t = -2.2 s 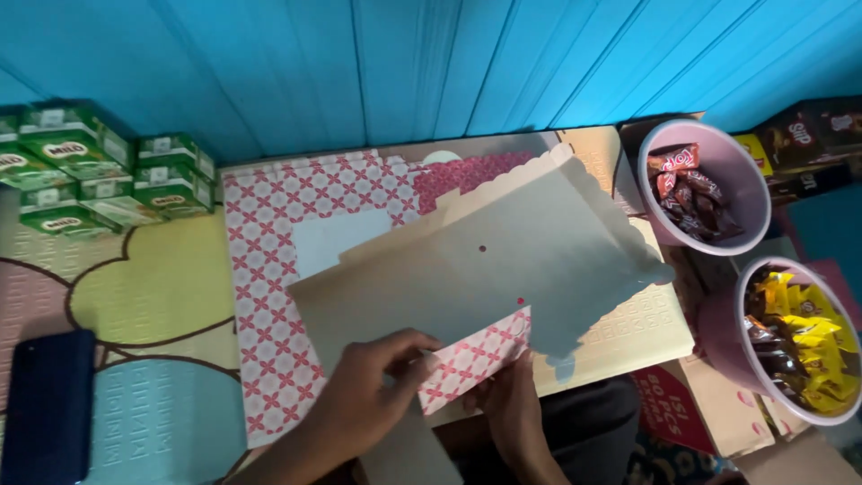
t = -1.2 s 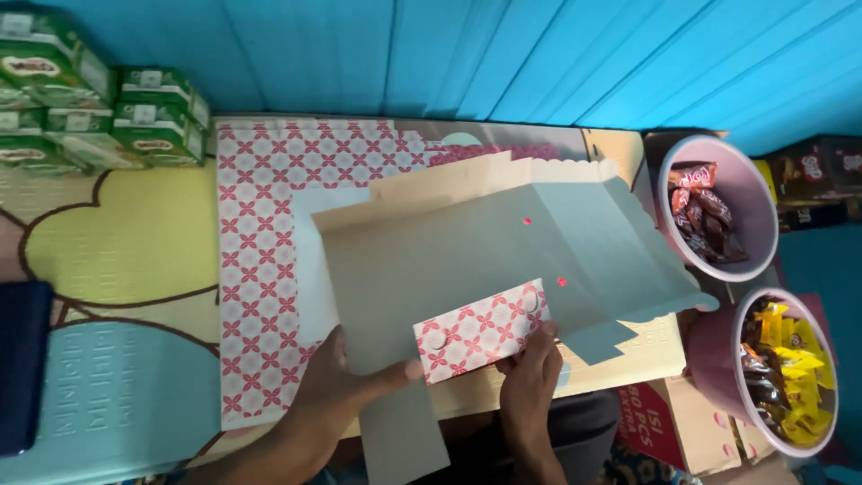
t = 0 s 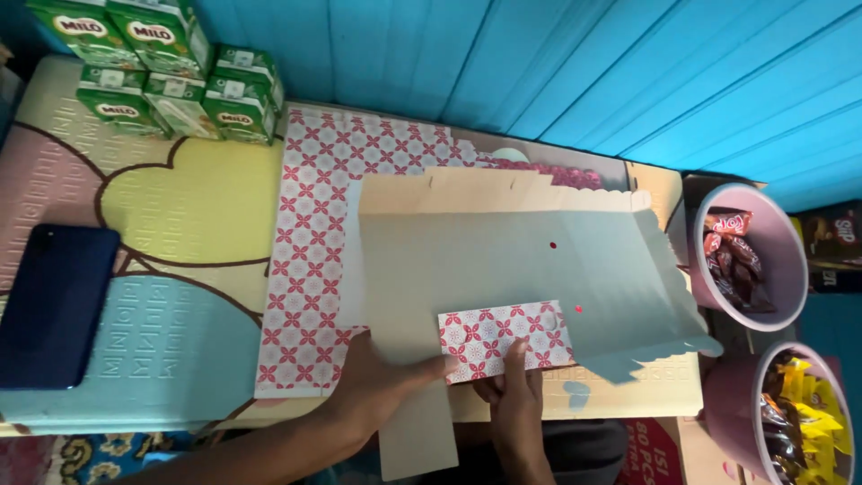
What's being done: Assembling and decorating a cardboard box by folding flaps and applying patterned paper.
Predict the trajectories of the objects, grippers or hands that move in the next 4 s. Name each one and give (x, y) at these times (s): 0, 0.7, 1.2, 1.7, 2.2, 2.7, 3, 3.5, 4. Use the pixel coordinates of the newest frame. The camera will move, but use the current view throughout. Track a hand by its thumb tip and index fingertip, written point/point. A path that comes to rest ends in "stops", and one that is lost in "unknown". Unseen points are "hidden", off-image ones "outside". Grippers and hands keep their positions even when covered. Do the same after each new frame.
die-cut cardboard box blank with pink patterned outside: (519, 280) (519, 279) (523, 281) (517, 281) (505, 264) (503, 269) (503, 271) (509, 267) (505, 240)
left hand: (457, 362)/(439, 333) (457, 359)/(439, 335) (450, 349)/(443, 332) (442, 344)/(436, 334) (426, 333)/(414, 309) (376, 322)/(374, 272) (374, 333)/(381, 279) (377, 307)/(378, 265) (365, 378)/(369, 313)
right hand: (528, 341)/(509, 370) (500, 344)/(486, 369) (459, 355)/(452, 367) (464, 353)/(454, 385) (534, 343)/(516, 377) (423, 352)/(444, 308) (401, 430)/(444, 380) (418, 317)/(443, 263) (421, 300)/(434, 244)

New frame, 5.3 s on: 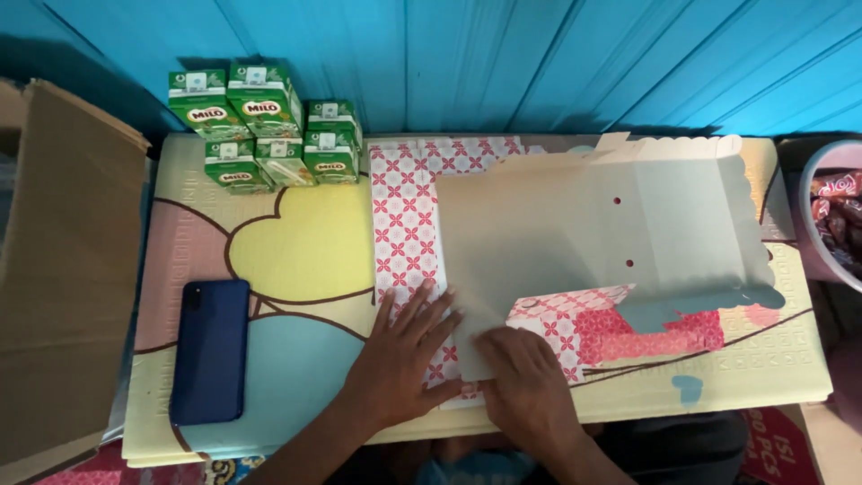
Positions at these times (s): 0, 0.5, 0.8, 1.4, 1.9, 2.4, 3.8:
left hand: (469, 384)/(462, 314) (471, 396)/(460, 315) (470, 395)/(461, 314) (473, 398)/(461, 313) (476, 400)/(464, 314) (474, 400)/(463, 313) (512, 337)/(493, 242)
right hand: (495, 376)/(479, 341) (464, 392)/(457, 341) (461, 384)/(456, 339) (503, 370)/(477, 339) (516, 377)/(489, 339) (508, 375)/(481, 337) (442, 441)/(485, 384)

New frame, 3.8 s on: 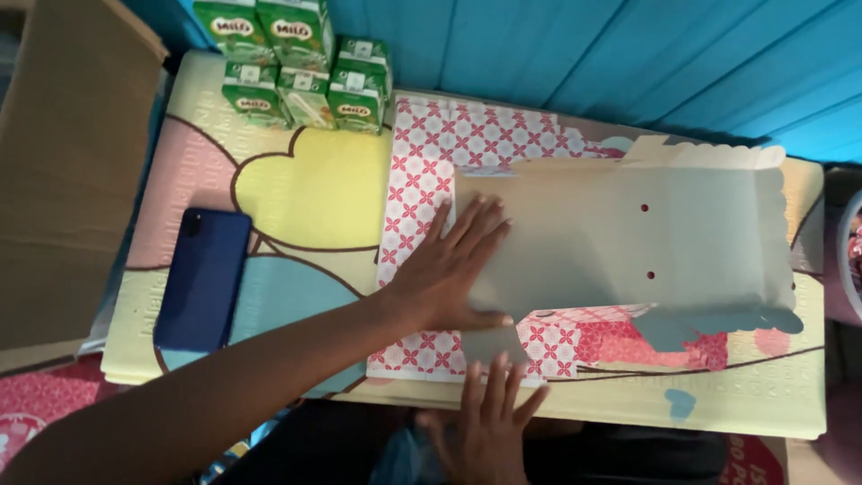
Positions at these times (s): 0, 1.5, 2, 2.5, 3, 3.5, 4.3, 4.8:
left hand: (511, 322)/(509, 221) (484, 323)/(508, 219) (473, 324)/(508, 220) (468, 322)/(509, 220) (469, 319)/(508, 221) (468, 322)/(507, 220) (476, 316)/(508, 220) (504, 310)/(510, 222)
right hand: (422, 414)/(475, 364) (412, 409)/(472, 359) (411, 409)/(471, 361) (407, 415)/(470, 369) (419, 407)/(464, 373) (405, 410)/(463, 356) (407, 391)/(456, 335) (409, 408)/(460, 356)

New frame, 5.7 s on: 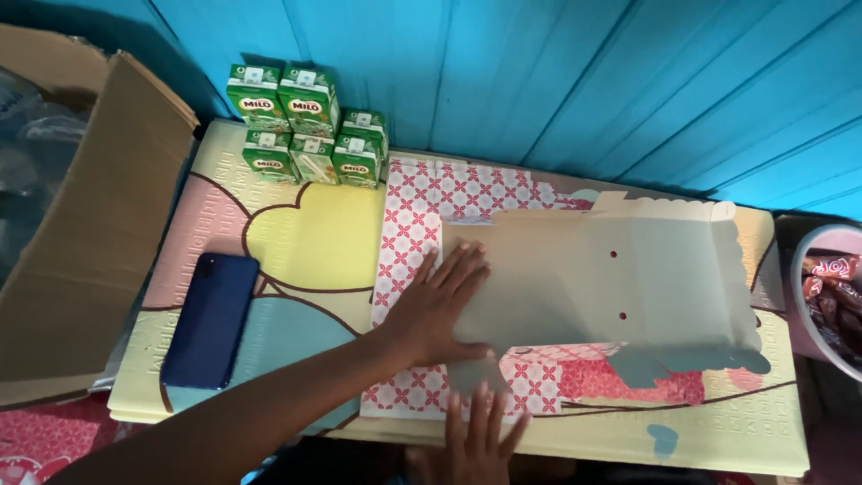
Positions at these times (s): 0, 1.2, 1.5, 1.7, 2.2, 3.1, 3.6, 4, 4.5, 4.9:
die-cut cardboard box blank with pink patterned outside: (589, 286) (574, 290) (583, 294) (603, 316) (658, 344) (598, 374) (576, 361) (576, 336) stops
left hand: (495, 355)/(491, 266) (478, 327)/(480, 279) (475, 363)/(492, 327) (467, 395)/(494, 360) (468, 409)/(494, 377) (398, 298)/(404, 248) (416, 393)/(416, 371) (421, 326)/(440, 320) (405, 341)/(413, 345) (427, 313)/(443, 314)
right hand: (405, 446)/(454, 393) (511, 385)/(500, 386) (546, 398)/(533, 403) (584, 431)/(561, 434) (657, 481)/(651, 472) (448, 344)/(453, 341) (451, 339)/(425, 304) (442, 342)/(416, 304) (444, 335)/(414, 303) (441, 346)/(416, 306)

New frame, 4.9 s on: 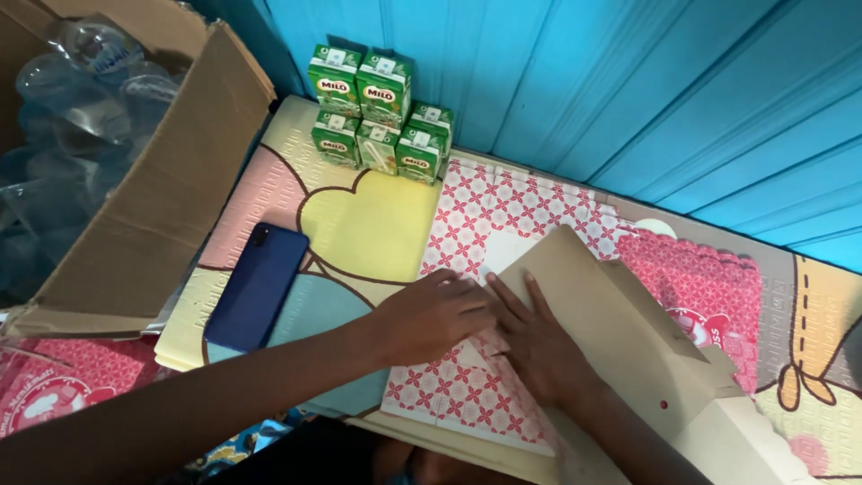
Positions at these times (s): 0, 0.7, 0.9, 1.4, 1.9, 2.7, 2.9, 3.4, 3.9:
left hand: (467, 322)/(483, 325) (465, 336)/(471, 336) (441, 349)/(454, 350) (455, 340)/(467, 342) (465, 332)/(479, 335) (443, 349)/(460, 351) (482, 336)/(478, 333) (345, 277)/(307, 215) (302, 284)/(241, 257)
right hand: (476, 358)/(457, 312) (483, 351)/(470, 315) (483, 348)/(462, 323) (484, 350)/(471, 325) (485, 357)/(479, 335) (490, 351)/(477, 342) (489, 358)/(481, 337) (487, 356)/(471, 339) (492, 353)/(474, 339)

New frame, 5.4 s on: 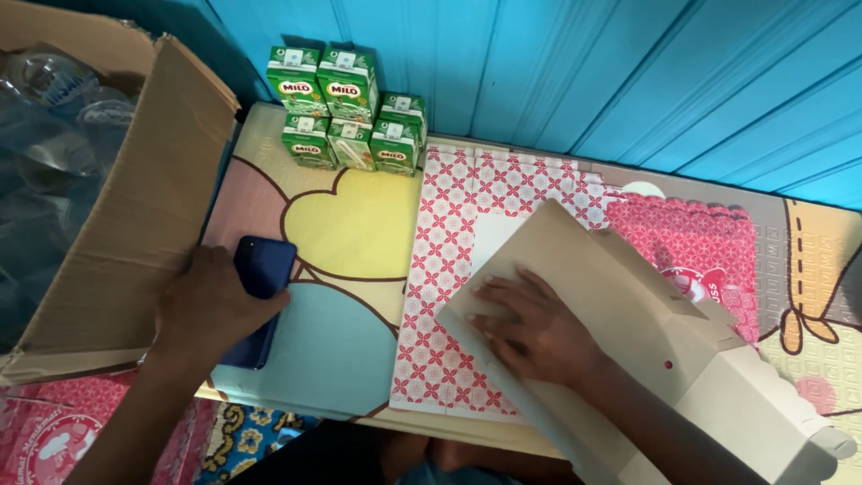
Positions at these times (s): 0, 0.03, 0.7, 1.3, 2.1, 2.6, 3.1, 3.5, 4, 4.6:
left hand: (292, 292)/(228, 263) (293, 292)/(227, 264) (464, 345)/(477, 345) (443, 343)/(469, 340) (471, 318)/(502, 308) (489, 326)/(497, 291) (472, 329)/(483, 296) (471, 329)/(479, 279) (470, 322)/(476, 258) (467, 321)/(471, 248)
right hand: (490, 336)/(469, 324) (490, 336)/(469, 324) (485, 337)/(478, 329) (480, 340)/(473, 329) (486, 339)/(491, 335) (488, 339)/(490, 333) (482, 338)/(478, 324) (478, 334)/(463, 288) (482, 334)/(470, 271) (476, 323)/(464, 258)

